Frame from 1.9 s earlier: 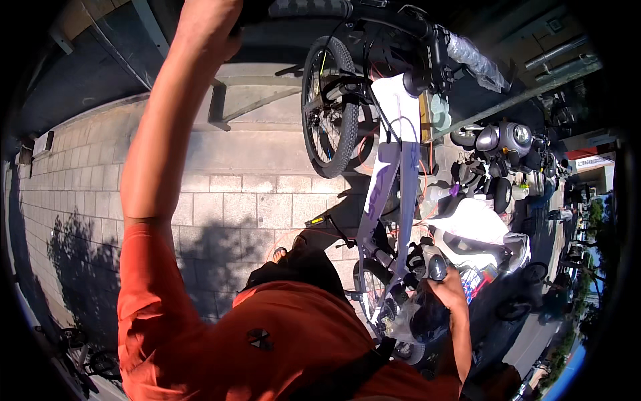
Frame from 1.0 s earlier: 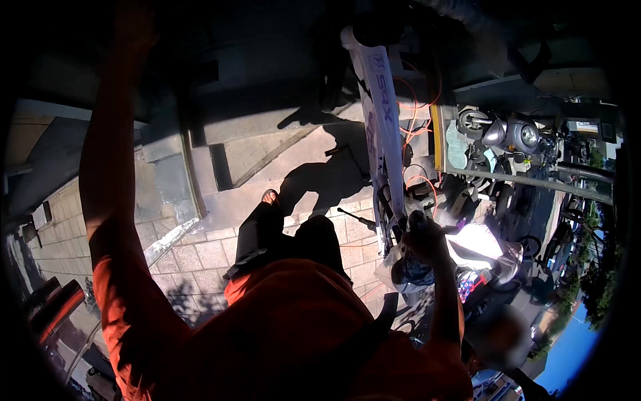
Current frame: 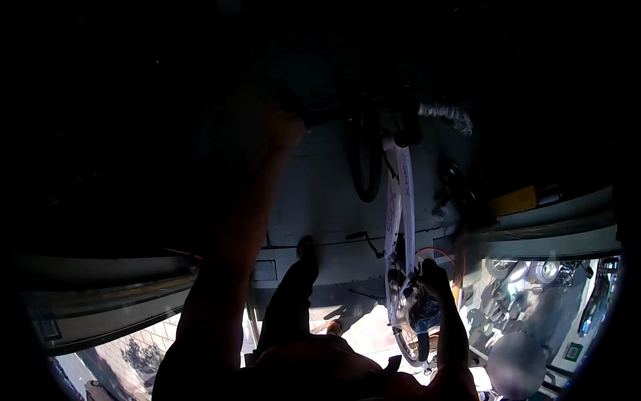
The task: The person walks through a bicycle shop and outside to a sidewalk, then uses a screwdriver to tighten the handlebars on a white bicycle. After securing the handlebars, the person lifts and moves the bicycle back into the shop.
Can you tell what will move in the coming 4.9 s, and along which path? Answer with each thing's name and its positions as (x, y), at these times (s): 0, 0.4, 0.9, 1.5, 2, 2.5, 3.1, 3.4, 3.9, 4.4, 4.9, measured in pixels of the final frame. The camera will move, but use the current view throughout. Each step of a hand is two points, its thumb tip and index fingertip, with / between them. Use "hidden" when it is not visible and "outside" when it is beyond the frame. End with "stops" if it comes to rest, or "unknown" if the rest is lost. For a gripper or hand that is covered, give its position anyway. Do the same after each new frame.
white bicycle: (401, 216) (385, 153) (364, 85) (327, 29) (304, 2) outside outside outside stops
left hand: (290, 108)/(287, 111) (290, 66)/(291, 71) (291, 23)/(291, 26) (275, 1)/(275, 3) outside outside outside outside outside outside outside
right hand: (414, 278)/(423, 266) (406, 229)/(414, 220) (392, 158)/(402, 153) (359, 74)/(370, 77) (330, 28)/(338, 30) (302, 10)/(310, 10) outside outside outside outside outside

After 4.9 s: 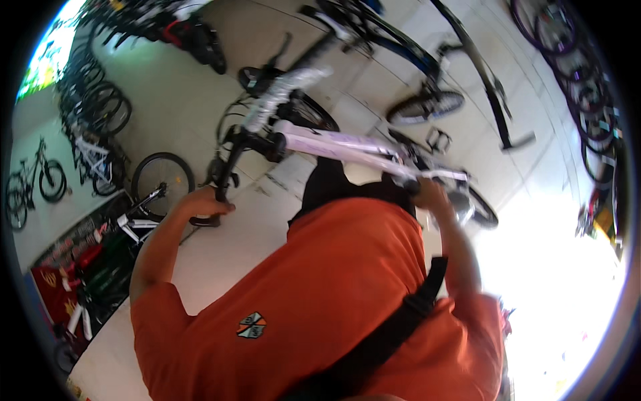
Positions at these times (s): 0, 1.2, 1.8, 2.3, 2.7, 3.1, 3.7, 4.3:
white bicycle: (356, 152) (297, 118) (249, 98) (201, 97) (170, 97) (159, 94) (137, 85) (117, 67)
left hand: (232, 209)/(221, 211) (221, 92)/(221, 90) (169, 131)/(167, 133) (154, 161)/(154, 160) (131, 150)/(132, 150) (121, 139)/(121, 140) (105, 116)/(104, 114) (93, 90)/(94, 89)
right hand: (414, 197)/(419, 185) (301, 146)/(306, 142) (269, 129)/(278, 124) (235, 124)/(257, 108) (213, 112)/(227, 99) (205, 106)/(215, 95) (180, 87)/(184, 75) (145, 70)/(151, 59)

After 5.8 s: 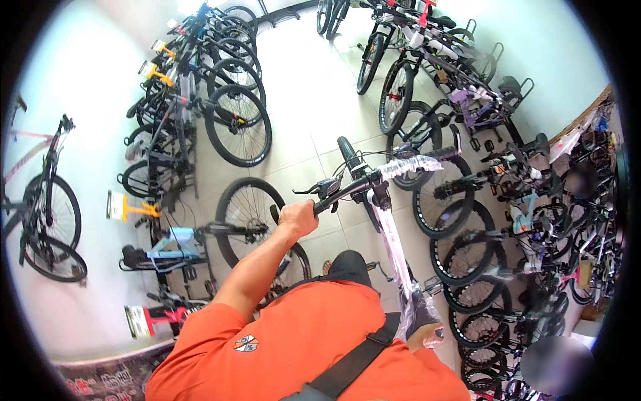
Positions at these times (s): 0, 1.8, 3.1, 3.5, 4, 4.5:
white bicycle: (396, 251) (300, 44) (277, 21) (279, 22) (279, 19) (281, 16)
left hand: (312, 217)/(308, 213) (255, 22)/(253, 23) (234, 23)/(232, 24) (255, 16)/(249, 16) (288, 17)/(282, 19) (291, 15)/(285, 16)
right hand: (441, 325)/(441, 337) (332, 68)/(331, 79) (294, 17)/(298, 24) (307, 15)/(307, 20) outside outside

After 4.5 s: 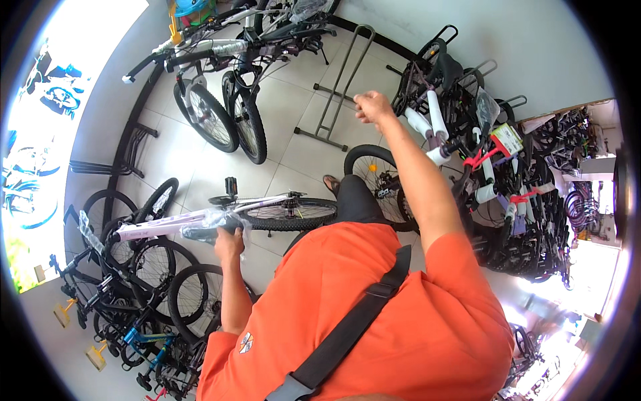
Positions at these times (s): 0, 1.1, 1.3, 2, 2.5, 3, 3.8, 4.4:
gray metal bike stand: (338, 92) (347, 80) (354, 68) (363, 51) stops
left hand: (240, 229)/(224, 232) (241, 248)/(230, 260) (244, 243)/(229, 253) (242, 243)/(232, 250) (238, 237)/(218, 238) (243, 219)/(223, 218) (178, 287)/(174, 293) (148, 279)/(149, 287)
right hand: (355, 98)/(357, 101) (381, 32)/(383, 30) (386, 20)/(388, 19) (391, 31)/(391, 32) (350, 146)/(351, 148) (332, 196)/(333, 194) (307, 217)/(309, 219) (233, 225)/(236, 220)

